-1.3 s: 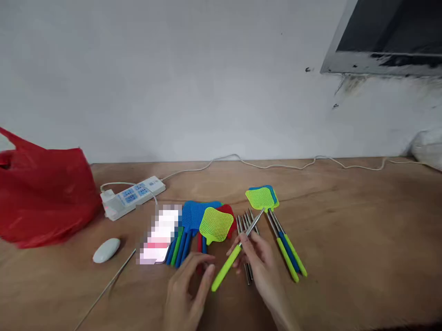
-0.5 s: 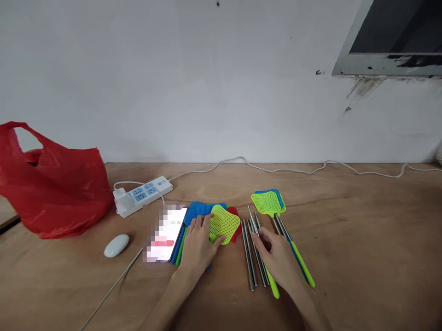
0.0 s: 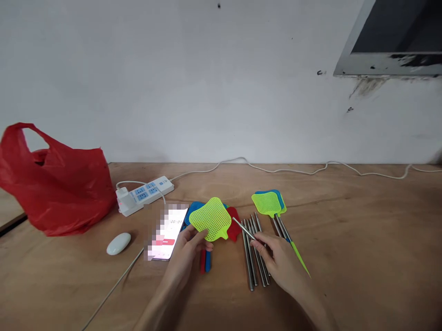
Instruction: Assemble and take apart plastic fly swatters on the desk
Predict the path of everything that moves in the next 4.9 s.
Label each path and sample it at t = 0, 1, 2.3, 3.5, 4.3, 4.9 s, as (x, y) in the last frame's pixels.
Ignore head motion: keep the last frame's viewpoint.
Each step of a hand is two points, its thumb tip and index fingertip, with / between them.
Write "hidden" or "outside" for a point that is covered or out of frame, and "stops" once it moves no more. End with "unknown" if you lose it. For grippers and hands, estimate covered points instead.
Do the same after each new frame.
metal rod with lime-green grip: (253, 239) (262, 243) (254, 246) (231, 256) (223, 251) (220, 259)
lime-green swatter head: (211, 219) (209, 217) (218, 221) (276, 207) (275, 222) (280, 241)
left hand: (211, 230)/(211, 227) (217, 233)/(211, 227) (215, 217)/(215, 214) (225, 268)/(227, 280) (225, 253)/(225, 257) (218, 259)/(215, 272)
right hand: (253, 240)/(256, 254) (255, 241)/(248, 243) (255, 245)/(253, 261) (258, 227)/(251, 228) (248, 237)/(249, 238) (249, 246)/(255, 251)

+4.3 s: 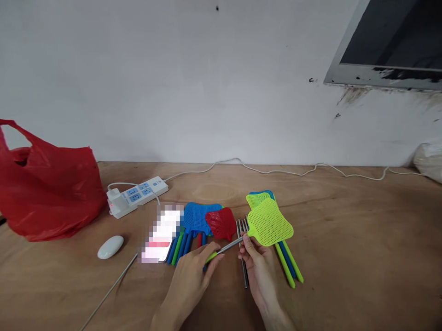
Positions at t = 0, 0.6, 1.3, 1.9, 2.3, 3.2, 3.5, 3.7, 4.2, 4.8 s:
metal rod with lime-green grip: (219, 252) (216, 260) (212, 253) (210, 258) (214, 257) (215, 257) (220, 259) (226, 258) (268, 253) (273, 260)
lime-green swatter head: (269, 222) (274, 240) (276, 232) (281, 237) (281, 237) (273, 237) (272, 229) (269, 218) (261, 195) (257, 205)
red handle grip: (200, 240) (200, 240) (200, 240) (200, 240) (200, 240) (200, 240) (200, 240) (200, 240) (200, 240) (194, 252)
left hand: (221, 254)/(221, 257) (214, 260)/(211, 272) (204, 257)/(206, 260) (200, 263)/(199, 267) (199, 266)/(205, 256) (207, 261)/(211, 267) (216, 266)/(218, 269) (223, 270)/(226, 263) (207, 257)/(212, 255) (194, 255)/(200, 250)
right hand: (244, 237)/(244, 238) (245, 246)/(250, 251) (258, 238)/(258, 239) (270, 235)/(265, 238) (271, 236)/(266, 239) (255, 241)/(257, 242) (254, 236)/(248, 238) (243, 240)/(236, 241) (260, 220)/(262, 230) (263, 227)/(266, 235)

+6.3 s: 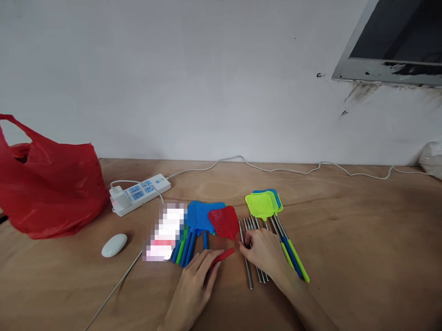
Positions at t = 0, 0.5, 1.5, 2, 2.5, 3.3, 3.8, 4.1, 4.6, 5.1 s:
red handle grip: (220, 258) (204, 247) (219, 252) (219, 252) (214, 257) (216, 261) (217, 261) (220, 263) (214, 263) (210, 265)
telescopic metal rod: (245, 256) (248, 258) (260, 223) (257, 223) (254, 230) (240, 242) (240, 247) (241, 249) (253, 251) (257, 251)
left hand: (216, 263)/(225, 253) (202, 253)/(207, 245) (215, 260)/(221, 249) (215, 261)/(222, 248) (216, 262)/(219, 252) (218, 261)/(223, 259) (221, 259)/(226, 261) (228, 258)/(229, 263) (218, 260)/(215, 272) (215, 262)/(215, 271)
right hand: (243, 241)/(248, 249) (244, 246)/(247, 249) (259, 218)/(260, 223) (257, 218)/(256, 224) (251, 223)/(252, 230) (249, 222)/(245, 229) (248, 227)/(245, 235) (239, 238)/(247, 251) (259, 234)/(270, 252) (265, 230)/(273, 246)

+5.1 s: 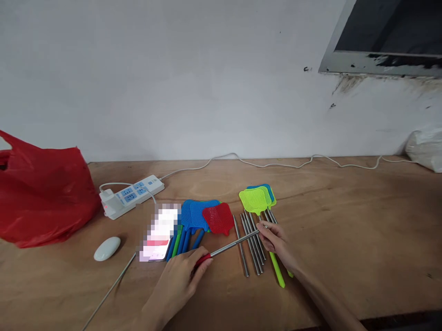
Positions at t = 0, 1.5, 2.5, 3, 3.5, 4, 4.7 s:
red handle grip: (201, 261) (202, 267) (205, 268) (202, 266) (203, 270) stops
telescopic metal rod: (234, 243) (231, 250) (232, 249) (229, 246) (232, 252) (232, 255) (228, 252)
left hand: (210, 259)/(210, 267) (211, 264)/(214, 261) (214, 266)/(217, 266) (211, 264)/(214, 263) (214, 268)/(216, 268) (214, 270)/(216, 272) (213, 269)/(212, 278)
right hand: (257, 224)/(265, 239) (248, 241)/(251, 244) (247, 237)/(249, 240) (247, 229)/(249, 233) (247, 241)/(253, 243) (246, 250)/(253, 246) (239, 229)/(243, 233)

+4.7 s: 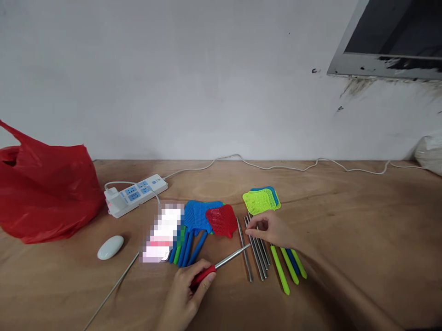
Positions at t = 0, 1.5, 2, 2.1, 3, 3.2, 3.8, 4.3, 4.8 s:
red swatter head: (222, 220) (239, 202) (242, 204) (246, 203) (253, 212) stops
red handle grip: (204, 274) (208, 264) stops
telescopic metal rod: (232, 256) (223, 243) (226, 243) (227, 244) (226, 249) (227, 250) (227, 247) (227, 251) (226, 251)
left hand: (217, 272)/(215, 281) (211, 263)/(214, 273) stops
right hand: (244, 231)/(247, 236) (242, 222)/(239, 224) (240, 227)/(239, 226) (240, 227)/(239, 226) (237, 233)/(234, 234) (239, 233)/(235, 234) (245, 219)/(243, 229) (246, 220)/(243, 233) (246, 218)/(242, 229)

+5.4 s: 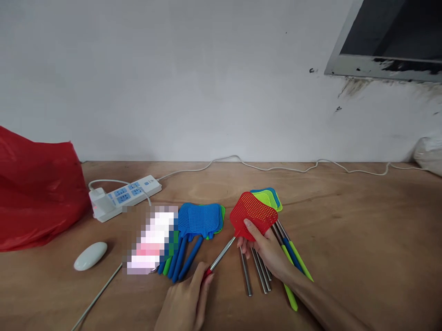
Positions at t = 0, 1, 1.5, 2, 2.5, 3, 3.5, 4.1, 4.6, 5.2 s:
red swatter head: (253, 216) (263, 198) (258, 196) (259, 202) stops
red handle grip: (207, 274) (238, 289) (293, 273) (288, 270) hidden hidden hidden hidden hidden hidden
telescopic metal rod: (223, 253) (251, 253) (277, 241) (271, 235) (271, 235) (271, 235) (271, 235) (271, 235) hidden hidden
telescopic metal rod: (246, 269) (246, 269) (246, 269) (246, 269) (246, 269) (246, 269) (246, 269) (246, 269) (246, 261) (254, 230)
blue handle grip: (191, 257) (191, 257) (191, 257) (191, 257) (191, 257) (198, 255) (192, 267) (202, 274) stops
green handle grip: (170, 256) (170, 256) (170, 256) (170, 256) (170, 256) (170, 256) (170, 256) (172, 252) (192, 256) (211, 266)
left hand: (208, 274)/(211, 283) (211, 284)/(217, 270) (215, 282)/(220, 285) (209, 280)/(217, 285) (200, 271)/(202, 260) (198, 270)/(205, 264) (191, 265)/(198, 255) (169, 255)/(168, 259) (194, 262)/(189, 271) (207, 271)/(211, 269)
right hand: (245, 220)/(241, 232) (253, 214)/(249, 226) (258, 209)/(269, 219) (261, 212)/(266, 218) (239, 243)/(246, 248) (243, 245)/(249, 250) (240, 242)/(247, 249) (239, 244)/(248, 251) (242, 241)/(250, 248) (261, 214)/(260, 219)

